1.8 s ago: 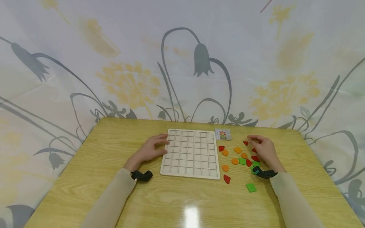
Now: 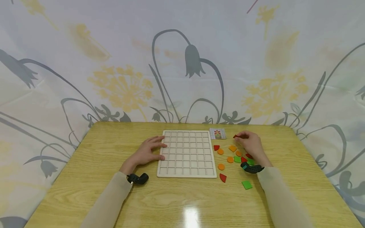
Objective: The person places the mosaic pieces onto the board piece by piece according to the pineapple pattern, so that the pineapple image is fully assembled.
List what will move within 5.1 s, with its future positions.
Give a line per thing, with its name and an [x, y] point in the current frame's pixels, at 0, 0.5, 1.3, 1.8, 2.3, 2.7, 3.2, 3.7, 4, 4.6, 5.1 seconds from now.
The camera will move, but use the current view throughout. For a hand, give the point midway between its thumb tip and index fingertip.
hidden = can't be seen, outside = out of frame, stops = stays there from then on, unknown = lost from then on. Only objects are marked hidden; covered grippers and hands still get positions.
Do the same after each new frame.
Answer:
red triangle tile: [236, 136] [208, 132] [188, 137] [186, 139] stops
right hand: [236, 137] [209, 131] [189, 136] [187, 138] [187, 138] [192, 133] [217, 137] [232, 146] [232, 148] [232, 149] [229, 144]

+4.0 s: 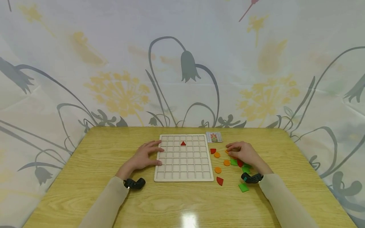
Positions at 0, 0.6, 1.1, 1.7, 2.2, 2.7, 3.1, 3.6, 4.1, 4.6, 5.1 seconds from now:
orange square tile: [228, 151] [229, 150] [225, 148] [202, 145] [184, 148] stops
right hand: [228, 152] [228, 152] [225, 148] [204, 146] [187, 149] [186, 149] [186, 149] [185, 149] [193, 144] [209, 146] [211, 149]

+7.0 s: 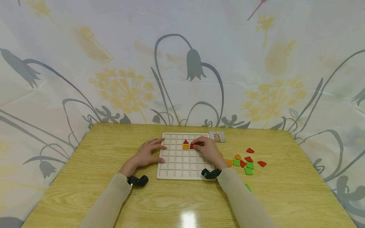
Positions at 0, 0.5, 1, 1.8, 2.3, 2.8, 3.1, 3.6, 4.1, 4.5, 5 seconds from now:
red quarter-circle tile: [250, 151] [250, 151] [250, 151] [250, 151] [250, 151] [250, 150] [250, 151] [249, 146] [219, 144] [193, 141] [181, 144]
right hand: [194, 145] [193, 146] [193, 146] [228, 138] [253, 144] [252, 147] [249, 148] [248, 147] [220, 145] [195, 142] [183, 143]

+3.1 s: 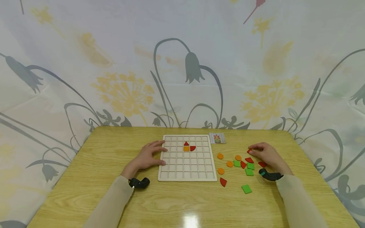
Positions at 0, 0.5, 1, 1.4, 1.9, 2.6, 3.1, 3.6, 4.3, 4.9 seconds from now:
red quarter-circle tile: [250, 151] [249, 147] [220, 145] [194, 143] [181, 146] stops
right hand: [249, 149] [248, 148] [220, 146] [195, 144] [183, 145] [183, 145] [182, 147] [182, 147] [193, 138] [233, 142]

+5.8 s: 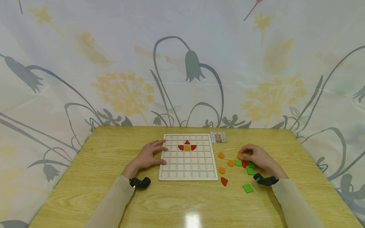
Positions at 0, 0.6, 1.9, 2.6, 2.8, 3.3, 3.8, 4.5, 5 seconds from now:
orange circle tile: [240, 156] [238, 148] [189, 154] stops
right hand: [240, 154] [238, 146] [189, 153] [189, 153] [189, 153] [197, 146] [238, 146] [262, 158] [262, 160]

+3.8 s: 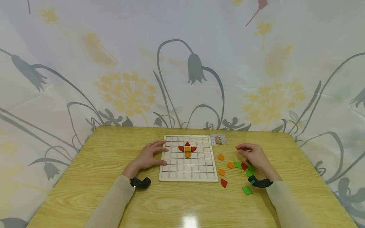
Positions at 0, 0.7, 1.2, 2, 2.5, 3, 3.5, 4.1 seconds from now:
red quarter-circle tile: [262, 165] [261, 165] [263, 164] [256, 155] [229, 154] [201, 152] [195, 155] [194, 155]
right hand: [237, 148] [261, 161] [261, 163] [254, 154] [227, 154] [202, 152] [196, 156] [196, 155]

